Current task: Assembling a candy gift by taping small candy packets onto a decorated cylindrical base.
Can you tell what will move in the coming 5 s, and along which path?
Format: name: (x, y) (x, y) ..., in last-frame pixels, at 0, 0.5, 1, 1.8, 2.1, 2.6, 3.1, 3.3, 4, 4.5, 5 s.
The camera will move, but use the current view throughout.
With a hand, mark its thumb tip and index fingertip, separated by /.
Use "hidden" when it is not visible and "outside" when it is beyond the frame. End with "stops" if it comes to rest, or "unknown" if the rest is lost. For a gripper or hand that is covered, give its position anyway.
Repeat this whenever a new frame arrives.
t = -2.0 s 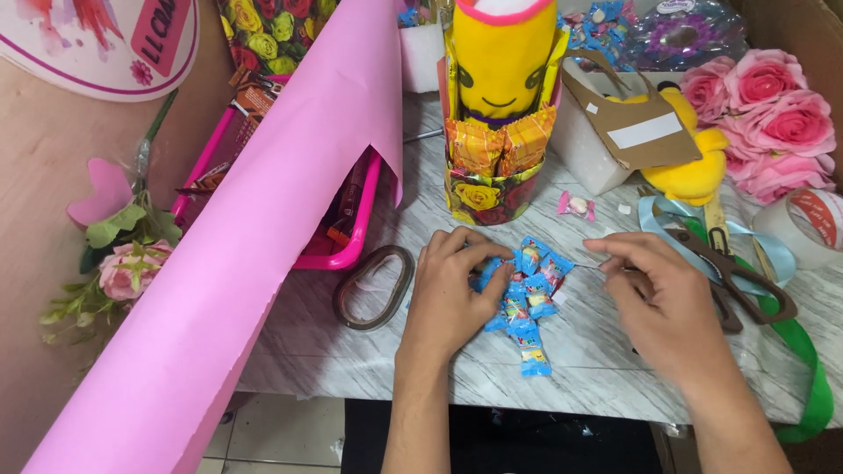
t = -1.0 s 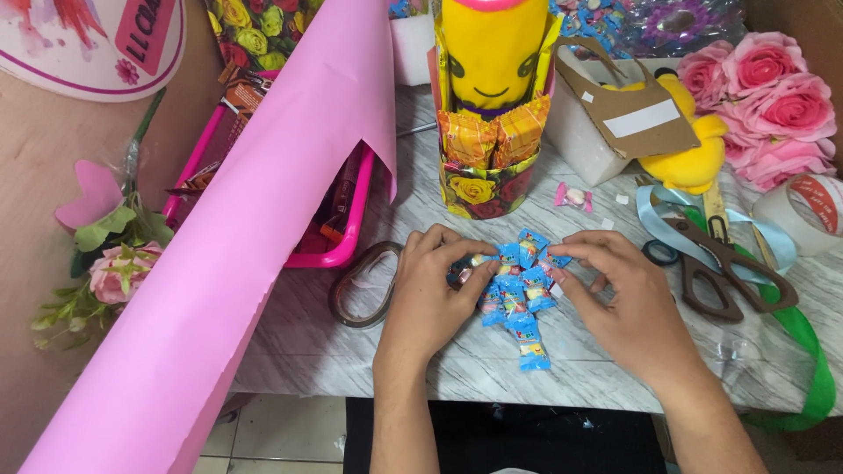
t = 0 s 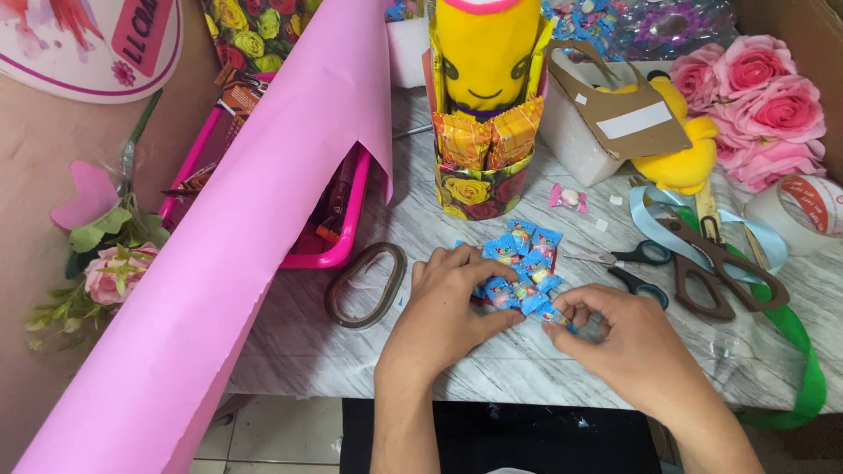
cluster of blue candy packets on a card backing: (520, 267) (533, 257) (544, 248) (522, 264) (521, 261) (513, 243) (507, 247) (500, 245) (508, 245) stops
single blue candy packet: (555, 316) (573, 295) (573, 285) (651, 246) stops
left hand: (521, 320)/(516, 283) (533, 307)/(522, 268) (531, 271)/(529, 246) (525, 295)/(474, 254) (525, 298)/(480, 240) (502, 248)/(491, 205) (471, 218)/(485, 217) (456, 213)/(464, 213) (435, 220)/(461, 230) (450, 226)/(469, 206) (502, 257)/(470, 196)
right hand: (546, 328)/(555, 322) (568, 301)/(567, 295) (564, 300)/(571, 288) (543, 291)/(568, 247) (546, 292)/(584, 235) (532, 261)/(565, 217) (519, 262)/(571, 210) (551, 249)/(563, 221) (556, 251)/(573, 212) (562, 250)/(580, 224) (563, 251)/(579, 228)

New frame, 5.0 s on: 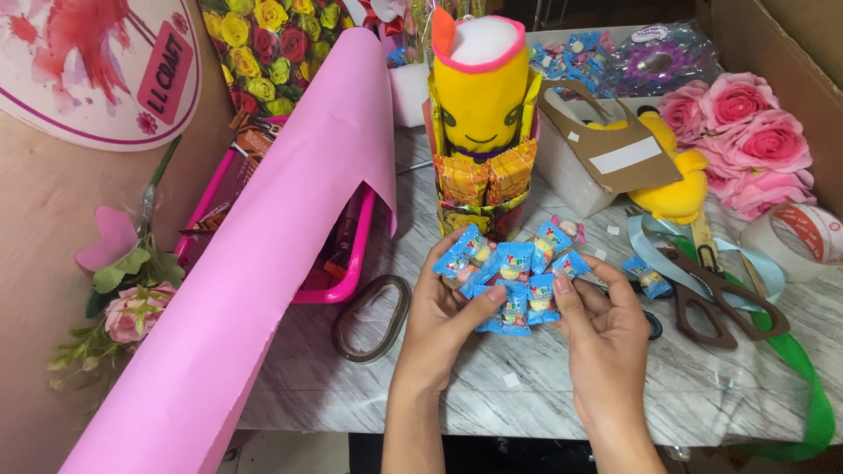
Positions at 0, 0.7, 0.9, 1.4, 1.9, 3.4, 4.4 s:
cluster of blue candy packets on a card backing: (511, 275) (499, 266) (493, 269) (481, 268) (481, 264) (474, 265) (483, 267)
left hand: (500, 292)/(468, 232) (506, 281)/(478, 248) (514, 278)/(498, 255) (496, 265)/(478, 237) (497, 260)/(475, 230) (501, 253)/(467, 233) (511, 266)/(482, 244)
right hand: (560, 284)/(574, 260) (534, 294)/(562, 282) (523, 298)/(537, 292) (521, 304)/(527, 295) (540, 299)/(538, 284) (568, 273)/(571, 243) (535, 266)/(551, 255)

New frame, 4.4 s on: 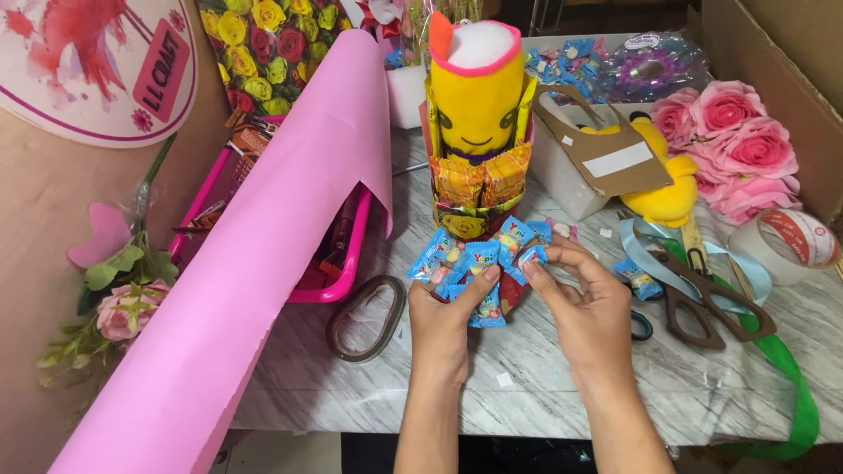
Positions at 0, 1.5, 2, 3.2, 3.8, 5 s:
cluster of blue candy packets on a card backing: (477, 267) (479, 267) (479, 265) (490, 265) (489, 267) (528, 316)
left hand: (504, 266)/(476, 245) (519, 295)/(490, 245) (512, 286)/(489, 247) (525, 297)/(504, 258) (522, 294)/(501, 252) (521, 275)/(515, 266)
right hand: (527, 266)/(543, 255) (516, 287)/(547, 248) (564, 269)/(575, 251) (543, 260)/(555, 243) (554, 259)/(565, 253) (545, 275)/(544, 272)

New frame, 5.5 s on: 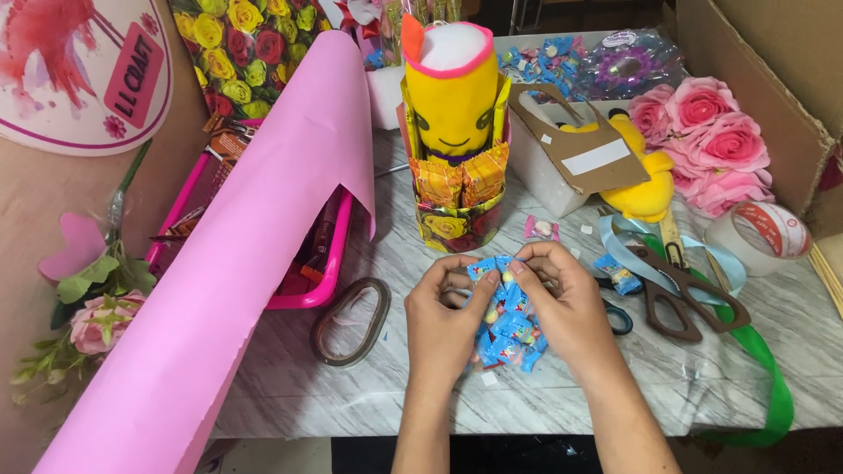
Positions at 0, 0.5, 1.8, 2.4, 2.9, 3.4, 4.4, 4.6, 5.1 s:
cluster of blue candy packets on a card backing: (507, 315) (499, 322) (496, 321) (494, 323) (490, 317) (485, 304) (499, 282) (497, 282) (513, 272)
left hand: (500, 277)/(483, 265) (477, 272)/(474, 275) (492, 280)/(487, 277) (489, 280)/(484, 276) (487, 277)/(480, 273) (503, 283)/(478, 257) (484, 276)/(469, 255) (488, 285)/(467, 255) (486, 277)/(486, 263)
right hand: (516, 268)/(515, 263) (505, 274)/(508, 259) (509, 274)/(511, 255) (507, 274)/(503, 261) (492, 276)/(487, 273) (501, 288)/(500, 269) (534, 265)/(528, 261) (524, 265)/(526, 260) (533, 257)/(535, 252)

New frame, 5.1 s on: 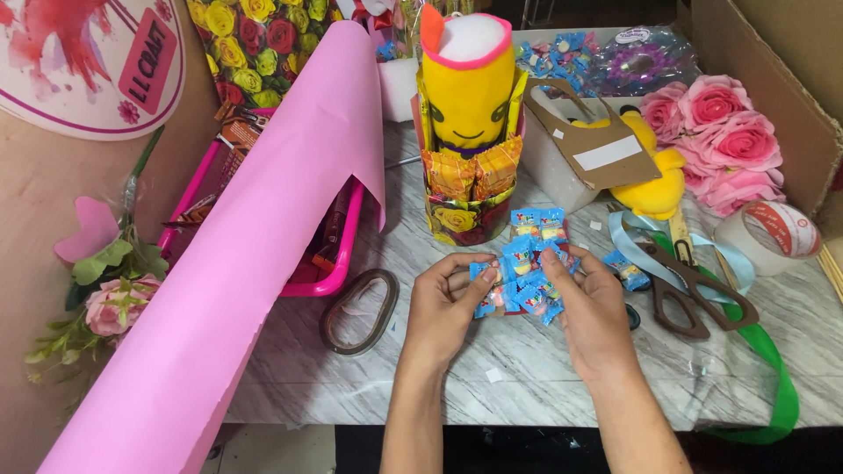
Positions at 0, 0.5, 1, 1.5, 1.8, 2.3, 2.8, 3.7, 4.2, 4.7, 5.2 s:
cluster of blue candy packets on a card backing: (524, 266) (530, 259) (526, 276) (520, 278) (518, 281) (518, 281) (519, 281) (515, 280) (509, 289) (502, 291) (496, 289)
left hand: (498, 270)/(498, 256) (513, 283)/(481, 244) (490, 273)/(477, 247) (486, 271)/(476, 246) (486, 271)/(477, 249) (486, 272)/(476, 248) (487, 270)/(476, 249) (484, 274)/(469, 255) (474, 273)/(470, 261) (457, 267)/(465, 265) (465, 275)/(470, 271)
right hand: (545, 252)/(546, 247) (556, 250)/(554, 245) (569, 292)/(575, 294) (518, 333)/(516, 301) (527, 319)/(521, 310) (529, 322)/(521, 315) (519, 337)/(516, 307) (550, 291)/(547, 283) (527, 276)/(523, 270) (519, 276)/(515, 272) (506, 259)/(503, 256)

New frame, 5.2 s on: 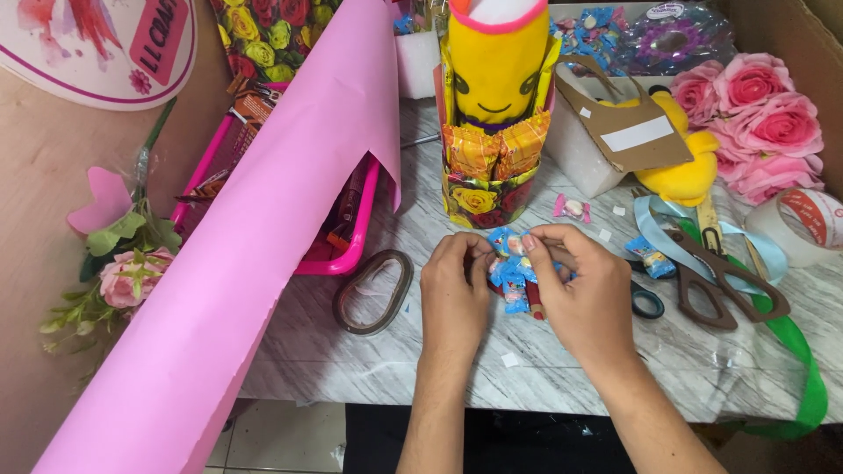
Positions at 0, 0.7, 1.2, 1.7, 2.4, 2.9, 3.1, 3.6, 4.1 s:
cluster of blue candy packets on a card backing: (516, 273) (508, 269) (500, 272) (511, 270) (549, 264) (542, 261) (546, 260) (541, 256) (540, 253)
left hand: (484, 257)/(490, 253) (450, 247)/(451, 247) (456, 260)/(463, 244) (463, 275)/(483, 257) (525, 264)/(521, 246) (496, 275)/(497, 244) (507, 273)/(505, 250) stops
right hand: (529, 241)/(526, 238) (523, 241)/(523, 238) (500, 274)/(491, 273) (496, 287)/(487, 270) (546, 282)/(541, 256) (565, 287)/(557, 276) (566, 287)/(555, 274) (556, 293)/(551, 279) (552, 288)/(553, 275)

